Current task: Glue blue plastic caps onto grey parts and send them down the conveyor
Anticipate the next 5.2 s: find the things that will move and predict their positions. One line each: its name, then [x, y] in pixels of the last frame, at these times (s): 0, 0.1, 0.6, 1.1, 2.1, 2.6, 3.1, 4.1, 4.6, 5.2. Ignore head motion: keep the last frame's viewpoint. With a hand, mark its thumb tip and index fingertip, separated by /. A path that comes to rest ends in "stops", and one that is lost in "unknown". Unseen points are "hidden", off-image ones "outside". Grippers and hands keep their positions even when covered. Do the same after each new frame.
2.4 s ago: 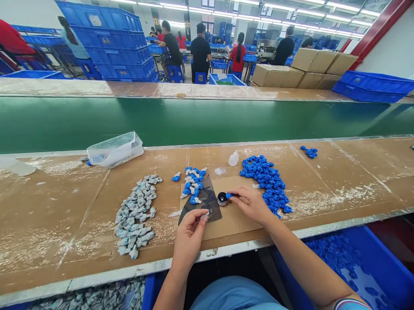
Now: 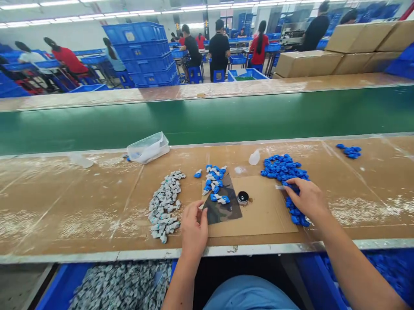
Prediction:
bunch of blue-capped grey parts: [215, 182] [215, 182] [215, 182] [216, 179] [214, 155] stops
blue plastic cap: [289, 187] [285, 185] [265, 195] [241, 220] [244, 221] [242, 225] [265, 200] [249, 194] [245, 210] [246, 219]
grey plastic part: hidden hidden [189, 202] [226, 197] hidden hidden hidden [238, 212] [238, 212] [242, 222]
left hand: [204, 209]/[204, 203] [188, 207]/[189, 202] [190, 204]/[191, 200] [227, 199]/[231, 197] [205, 161]/[206, 160] [218, 156]/[214, 156] unknown
right hand: [284, 185]/[284, 185] [282, 185]/[283, 184] [266, 194]/[259, 192] [240, 225]/[235, 225] [241, 227]/[236, 225] [237, 233]/[234, 226] [259, 204]/[256, 197] [250, 196]/[245, 193] [245, 211]/[242, 207] [245, 222]/[242, 221]

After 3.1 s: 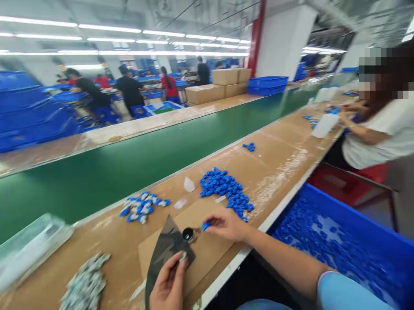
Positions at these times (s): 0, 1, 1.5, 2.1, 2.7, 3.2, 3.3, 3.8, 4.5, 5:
blue plastic cap: [206, 226] [189, 231] [187, 254] [193, 263] [183, 257] [150, 222] stops
grey plastic part: hidden [181, 261] [180, 262] [187, 271] [174, 266] [140, 227] stops
blue plastic cap: hidden hidden hidden hidden hidden [210, 194] [210, 197] [207, 216] [196, 228] [192, 231]
grey plastic part: hidden hidden hidden hidden hidden hidden hidden [91, 289] [167, 262] [168, 264]
right hand: [203, 233]/[199, 227] [191, 231]/[187, 230] [190, 253]/[186, 251] [194, 266]/[193, 266] [196, 239]/[193, 238] [209, 197]/[207, 197] [210, 198]/[207, 198] [202, 224]/[202, 219] [197, 229]/[189, 230] [193, 231]/[183, 232]

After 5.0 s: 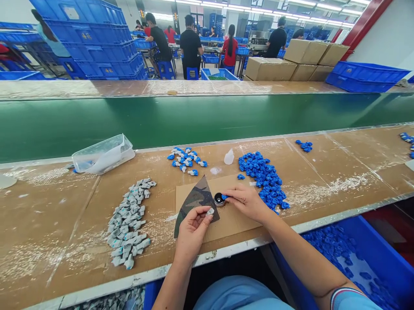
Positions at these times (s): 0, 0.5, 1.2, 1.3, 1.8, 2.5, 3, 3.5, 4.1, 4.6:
blue plastic cap: [224, 197] [227, 198] [217, 218] [217, 217] [185, 181] [185, 181] [185, 181] [185, 181] [185, 181] hidden
grey plastic part: [210, 212] [212, 212] [213, 220] [214, 220] [189, 181] [189, 181] [189, 181] [189, 181] [189, 181] hidden
blue plastic cap: [241, 177] [241, 177] [241, 177] [241, 177] [241, 178] [230, 193] [225, 197] [226, 199] [218, 214] [190, 181]
grey plastic part: hidden hidden hidden hidden hidden [154, 190] [206, 208] [211, 210] [213, 218] [186, 184]
left hand: [214, 215]/[210, 209] [214, 216]/[211, 209] [217, 221]/[211, 213] [217, 221]/[210, 214] [189, 183]/[186, 180] [157, 192]/[161, 188] [210, 210]/[207, 203] [213, 213]/[209, 205] [217, 218]/[212, 206] [192, 187]/[185, 183]
right hand: [227, 198]/[218, 194] [228, 200]/[221, 196] [218, 221]/[215, 219] [218, 222]/[215, 218] [240, 180]/[235, 177] [231, 193]/[225, 190] [226, 198]/[221, 196] [227, 201]/[223, 199] [219, 217]/[217, 215] [245, 178]/[242, 176]

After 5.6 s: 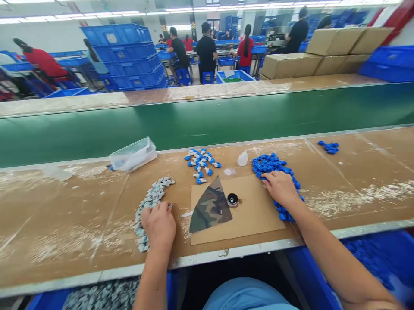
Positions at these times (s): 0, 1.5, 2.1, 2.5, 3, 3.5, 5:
blue plastic cap: [264, 177] [238, 196] [238, 196] [240, 198] [230, 216] [230, 213] [207, 183]
grey plastic part: hidden [223, 215] [223, 215] [223, 212] [225, 219] [224, 217] [203, 186]
blue plastic cap: hidden [259, 176] [259, 176] [259, 176] [259, 176] [259, 176] [239, 197]
left hand: [167, 207]/[171, 207] [227, 216]/[224, 212] [226, 216]/[225, 212] [225, 217]/[224, 210] [228, 221]/[224, 211] [225, 216]/[219, 209] [207, 214]/[203, 208]
right hand: [264, 180]/[261, 177] [239, 197]/[233, 193] [239, 198]/[232, 194] [240, 201]/[236, 197] [231, 218]/[227, 217] [237, 205]/[233, 203] [241, 199]/[234, 195]

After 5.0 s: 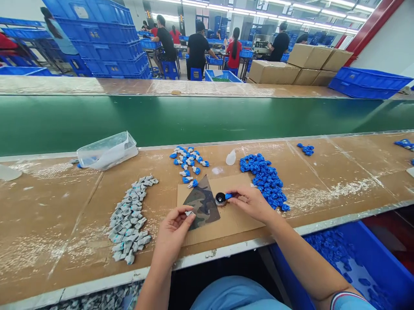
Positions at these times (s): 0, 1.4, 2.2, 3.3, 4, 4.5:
blue plastic cap: [228, 196] [218, 215] [186, 180] hidden hidden hidden
grey plastic part: [190, 214] [213, 218] [182, 182] hidden hidden hidden
blue plastic cap: hidden hidden [257, 182] [230, 193] [225, 197] [227, 197]
grey plastic part: hidden hidden hidden [171, 207] [205, 213] [208, 212]
left hand: [195, 214]/[190, 209] [217, 219]/[214, 214] [183, 185]/[180, 180] [174, 208]/[174, 203] [210, 216]/[207, 209] [210, 214]/[210, 209]
right hand: [229, 198]/[223, 194] [219, 218]/[214, 215] [253, 181]/[251, 179] [231, 196]/[225, 191] [230, 197]/[220, 195] [230, 199]/[221, 197]

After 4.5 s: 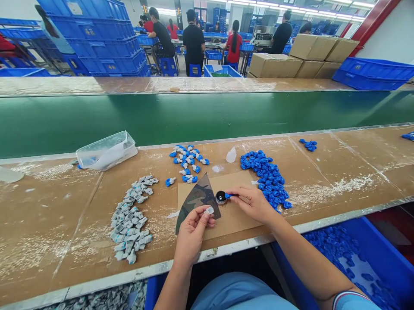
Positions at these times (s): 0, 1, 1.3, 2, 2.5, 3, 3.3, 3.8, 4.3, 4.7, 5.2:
blue plastic cap: [228, 195] [217, 212] [192, 192] hidden hidden hidden hidden hidden hidden hidden hidden
grey plastic part: [209, 211] [211, 215] [188, 195] hidden hidden hidden hidden hidden hidden hidden hidden
blue plastic cap: hidden hidden [272, 211] [262, 202] [240, 198] [228, 194] [226, 195] [228, 195] [219, 215] [218, 213] [169, 182]
grey plastic part: hidden hidden hidden [149, 192] [171, 195] [210, 211] [209, 211] [212, 212] [214, 219] [212, 216] [175, 182]
left hand: [210, 213]/[210, 208] [215, 215]/[214, 212] [195, 195]/[189, 194] [151, 194]/[151, 189] [172, 198]/[173, 191] [214, 213]/[212, 205] [214, 214]/[212, 205] [214, 216]/[212, 207] [217, 220]/[214, 211] [214, 215]/[207, 207] [172, 190]/[171, 183]
right hand: [231, 197]/[221, 195] [221, 216]/[213, 209] [267, 207]/[263, 209] [264, 203]/[258, 203] [240, 199]/[234, 196] [230, 195]/[222, 191] [228, 196]/[220, 193] [230, 198]/[223, 195] [219, 218]/[215, 217] [224, 214]/[217, 208] [252, 187]/[248, 185]

